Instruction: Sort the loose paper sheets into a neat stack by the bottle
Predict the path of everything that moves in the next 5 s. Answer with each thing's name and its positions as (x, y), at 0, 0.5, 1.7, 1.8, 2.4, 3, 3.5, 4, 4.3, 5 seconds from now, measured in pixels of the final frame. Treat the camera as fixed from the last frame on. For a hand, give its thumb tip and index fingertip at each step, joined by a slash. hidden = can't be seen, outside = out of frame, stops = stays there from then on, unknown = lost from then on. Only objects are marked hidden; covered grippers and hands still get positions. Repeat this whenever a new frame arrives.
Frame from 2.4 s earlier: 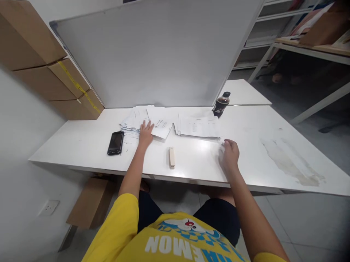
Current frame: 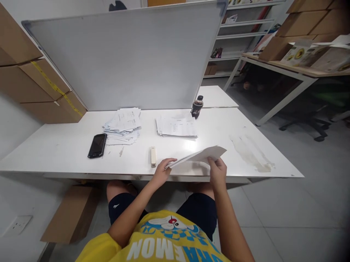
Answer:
paper sheets with printed emblem: (197, 156) (189, 166) (175, 178) (175, 178) (177, 174) (176, 170) (181, 153) (178, 127) (176, 125) (176, 125)
left hand: (172, 167)/(176, 161) (167, 173)/(171, 172) (153, 178)/(149, 166) (153, 180)/(149, 168) (140, 167)/(141, 157) (164, 154)/(166, 151) (154, 149)/(157, 146) (146, 147)/(151, 146) (146, 148)/(152, 147) (128, 134)/(128, 132)
right hand: (209, 157)/(207, 156) (203, 162)/(204, 156) (195, 178)/(197, 163) (194, 179)/(197, 163) (198, 179)/(201, 162) (195, 173)/(195, 156) (204, 151)/(198, 141) (198, 129)/(199, 125) (191, 139)/(192, 135) (191, 134)/(194, 131)

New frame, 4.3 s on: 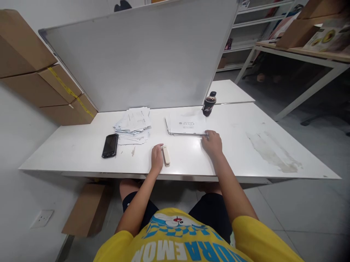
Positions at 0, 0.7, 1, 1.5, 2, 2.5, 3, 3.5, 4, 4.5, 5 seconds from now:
printed form sheets with logo: hidden (138, 120) (139, 121) (141, 121) (144, 123) (172, 152) (189, 163) (188, 167) (192, 155) (186, 182) (188, 178)
left hand: (158, 147)/(163, 146) (139, 133)/(139, 130) (140, 132)/(137, 126) (139, 134)/(142, 129) (140, 135)/(142, 127) (169, 165)/(176, 157) (174, 175)/(167, 158) (172, 167)/(162, 152) (172, 161)/(170, 156) (162, 179)/(158, 171) (166, 178)/(163, 166)
right hand: (205, 137)/(205, 132) (204, 131)/(207, 128) (204, 132)/(206, 130) (204, 132)/(205, 130) (204, 132)/(205, 130) (192, 166)/(187, 160) (203, 173)/(202, 165) (204, 167)/(204, 156) (210, 164)/(213, 155) (210, 190)/(206, 180) (212, 181)/(209, 169)

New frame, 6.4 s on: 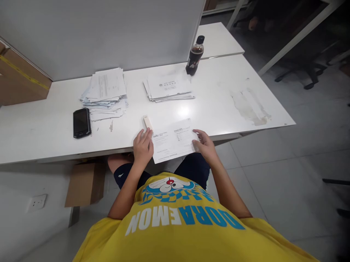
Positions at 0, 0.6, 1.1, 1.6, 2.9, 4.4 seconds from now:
printed form sheets with logo: (173, 141) (171, 108) (164, 86) (168, 86) stops
white sheets with faint print and stamp: hidden hidden (101, 85) (104, 86) (114, 92) (84, 96)
left hand: (150, 140)/(153, 130) (144, 139)/(151, 129) (143, 130)/(140, 117) (122, 103)/(110, 92) (125, 104)/(123, 99) (84, 111)/(83, 110)
right hand: (193, 140)/(193, 131) (193, 100)/(188, 93) (185, 90)/(181, 85) (174, 104)/(170, 104) (177, 102)/(173, 102) (177, 101)/(173, 102)

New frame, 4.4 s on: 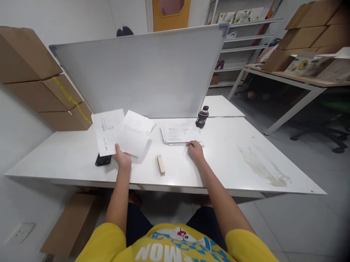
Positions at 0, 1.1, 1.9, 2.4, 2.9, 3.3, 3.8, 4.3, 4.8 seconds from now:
white sheets with faint print and stamp: (121, 132) (176, 212) (179, 211) (177, 197) (186, 175) (188, 184) (198, 175) (186, 189) (178, 190)
left hand: (116, 143)/(115, 141) (150, 204)/(153, 199) (155, 201)/(150, 188) (155, 187)/(155, 183) (162, 176)/(163, 169) (170, 176)/(172, 166) (177, 179)/(180, 171) (153, 173)/(155, 166) (169, 164)/(169, 155)
right hand: (191, 146)/(187, 146) (194, 192)/(191, 187) (198, 200)/(194, 199) (200, 199)/(197, 200) (208, 179)/(205, 178) (212, 173)/(210, 173) (217, 173)/(217, 172) (209, 190)/(209, 184) (202, 187)/(199, 181)

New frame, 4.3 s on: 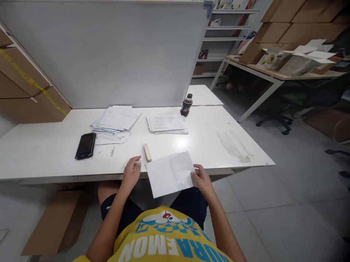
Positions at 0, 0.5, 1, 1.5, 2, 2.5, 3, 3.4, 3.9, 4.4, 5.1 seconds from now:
white sheets with faint print and stamp: (171, 174) (164, 176) (168, 170) (167, 171) (173, 167) (168, 124) (168, 121) stops
white sheets with faint print and stamp: hidden hidden hidden hidden (119, 118) (119, 118) (119, 118) (122, 117) (132, 115) (133, 118) (135, 126)
left hand: (139, 162)/(141, 156) (155, 153)/(154, 145) (155, 152)/(153, 145) (153, 155)/(154, 149) (152, 153)/(155, 150) (152, 153)/(154, 148) (141, 147)/(146, 144) (125, 127)/(128, 124) (124, 124)/(126, 117) (128, 130)/(131, 123) (123, 138)/(129, 132)
right hand: (191, 173)/(191, 167) (185, 170)/(182, 165) (188, 166)/(186, 163) (186, 166)/(183, 163) (193, 160)/(191, 157) (184, 126)/(183, 122) (172, 138)/(169, 136) (176, 133)/(174, 133) (177, 132)/(175, 133) (178, 133)/(175, 134) (179, 136)/(176, 135)

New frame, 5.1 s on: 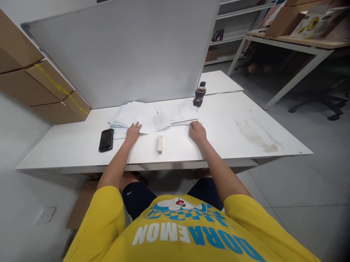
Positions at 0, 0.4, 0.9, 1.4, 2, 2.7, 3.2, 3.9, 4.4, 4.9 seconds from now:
white sheets with faint print and stamp: (148, 119) (139, 106) (161, 152) (165, 154) (179, 139) (209, 144) (195, 151) (179, 160) (184, 157) (186, 116)
left hand: (137, 132)/(142, 126) (130, 128)/(132, 129) (147, 151)/(145, 148) (151, 157)/(151, 163) (186, 161)/(188, 149) (182, 145)/(180, 143) (168, 157)/(168, 156) (164, 151)/(164, 144) (174, 150)/(169, 138) (169, 150)/(170, 141)
right hand: (192, 126)/(189, 126) (192, 127)/(188, 127) (185, 147)/(181, 150) (179, 158)/(185, 159) (188, 163)/(188, 147) (220, 155)/(223, 153) (208, 153)/(206, 150) (196, 163)/(195, 164) (201, 158)/(200, 160) (202, 116)/(201, 116)

